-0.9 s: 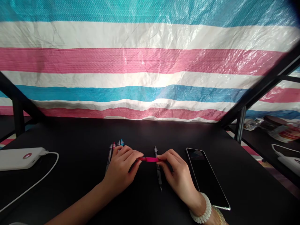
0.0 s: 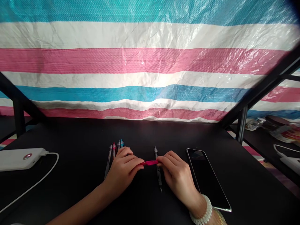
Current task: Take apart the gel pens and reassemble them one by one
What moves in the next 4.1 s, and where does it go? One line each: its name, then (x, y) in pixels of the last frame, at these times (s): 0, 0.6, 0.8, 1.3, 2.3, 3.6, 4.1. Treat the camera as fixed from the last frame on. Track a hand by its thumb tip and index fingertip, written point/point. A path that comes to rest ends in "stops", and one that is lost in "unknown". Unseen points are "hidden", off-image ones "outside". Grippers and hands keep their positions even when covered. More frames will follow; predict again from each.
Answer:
pinkish-red gel pen: (147, 163) (147, 165) (147, 166) (145, 165) (138, 168) (138, 175) (136, 173)
left hand: (142, 162)/(146, 162) (141, 163)/(146, 162) (141, 164)/(147, 164) (140, 162)/(146, 161) (140, 156)/(133, 141) (143, 163)/(138, 144) (140, 156)/(135, 143)
right hand: (161, 161)/(156, 163) (157, 162)/(164, 176) (156, 162)/(166, 177) (155, 165)/(163, 179) (156, 167)/(153, 176) (156, 161)/(155, 171) (155, 161)/(155, 170)

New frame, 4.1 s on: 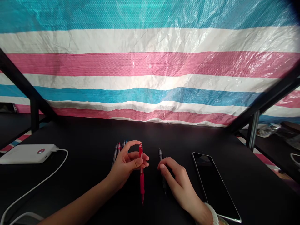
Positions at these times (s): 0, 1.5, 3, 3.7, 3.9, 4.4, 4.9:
pinkish-red gel pen: (142, 174) (129, 164) (130, 151) stops
black gel pen with grey grip: (163, 172) (160, 166) (151, 167) (149, 171) (148, 172) (148, 169) (147, 174)
left hand: (146, 157)/(141, 144) (134, 150)/(135, 140) (148, 163)/(148, 163) (141, 169)/(141, 177) (141, 170)/(141, 178) (141, 167)/(139, 178) (139, 170)/(137, 183)
right hand: (161, 163)/(159, 172) (161, 171)/(167, 178) (161, 170)/(157, 177) (159, 171)/(158, 179) (159, 172)/(158, 179) (157, 169)/(154, 174) (159, 175)/(151, 171)

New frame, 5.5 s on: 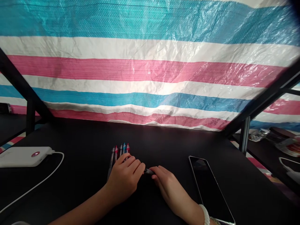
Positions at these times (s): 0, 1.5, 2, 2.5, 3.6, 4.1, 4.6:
black gel pen with grey grip: (146, 171) (149, 168) (148, 167) (148, 166) (148, 164) (145, 159) (144, 160)
left hand: (141, 166)/(145, 167) (144, 167)/(146, 167) (143, 169)/(147, 165) (141, 166)/(146, 166) (144, 165)/(143, 164) (140, 158)/(134, 149) (139, 157)/(133, 147)
right hand: (153, 173)/(149, 177) (159, 160)/(161, 180) (160, 163)/(164, 175) (161, 160)/(165, 172) (167, 155)/(165, 171) (161, 161)/(161, 164) (159, 163)/(156, 180)

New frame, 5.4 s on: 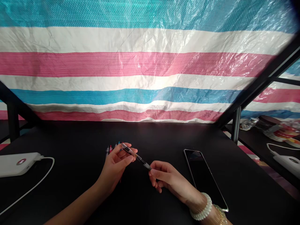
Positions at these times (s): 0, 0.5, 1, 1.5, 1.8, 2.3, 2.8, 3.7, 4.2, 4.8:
black gel pen with grey grip: (139, 158) (138, 159) (138, 157) (137, 157) (137, 157) (137, 157) (137, 158) (138, 158) (149, 161) (152, 158)
left hand: (134, 155)/(130, 146) (131, 152)/(128, 145) (126, 148)/(124, 143) (123, 146)/(122, 141) (122, 145)/(122, 138) (122, 145)/(119, 135) (121, 145)/(118, 136) (124, 148)/(123, 140) (122, 147)/(121, 144) (125, 148)/(124, 147)
right hand: (149, 171)/(152, 176) (149, 172)/(152, 177) (151, 170)/(154, 175) (151, 170)/(154, 175) (151, 170)/(154, 176) (151, 171)/(154, 176) (151, 172)/(152, 176) (154, 170)/(144, 162) (155, 167)/(152, 163) (158, 159)/(156, 160)

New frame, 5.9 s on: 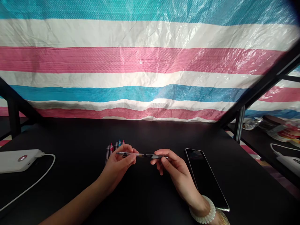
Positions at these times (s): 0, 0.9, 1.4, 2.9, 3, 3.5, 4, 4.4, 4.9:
black gel pen with grey grip: (143, 156) (142, 157) (141, 156) (140, 156) (140, 156) (140, 156) (140, 158) (139, 160) (137, 162)
right hand: (162, 156)/(156, 154) (157, 160)/(157, 159) (156, 161)/(158, 161) (156, 161)/(156, 166) (156, 162)/(155, 165) (155, 163)/(156, 165) (157, 162)/(156, 170) (155, 162)/(160, 178) (149, 166)/(160, 185)

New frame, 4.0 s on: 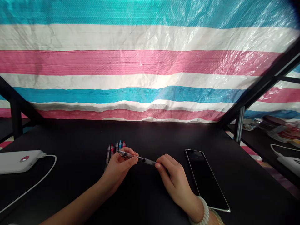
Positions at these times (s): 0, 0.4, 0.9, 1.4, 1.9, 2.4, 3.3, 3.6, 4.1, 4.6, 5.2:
black gel pen with grey grip: (140, 159) (140, 160) (137, 163) (136, 162) (136, 163) (131, 166) (135, 175) (134, 174) (133, 174) (132, 173) (129, 172)
left hand: (138, 157)/(134, 155) (137, 159)/(133, 156) (137, 160)/(132, 158) (135, 156)/(132, 146) (133, 153)/(124, 136) (133, 153)/(128, 137) (138, 162)/(133, 146) (136, 158)/(130, 145) (135, 157)/(131, 144) (134, 157)/(130, 143) (133, 155)/(128, 144)
right hand: (157, 162)/(157, 170) (155, 162)/(161, 179) (150, 166)/(160, 186) (148, 172)/(151, 190) (147, 171)/(145, 194) (149, 168)/(141, 184) stops

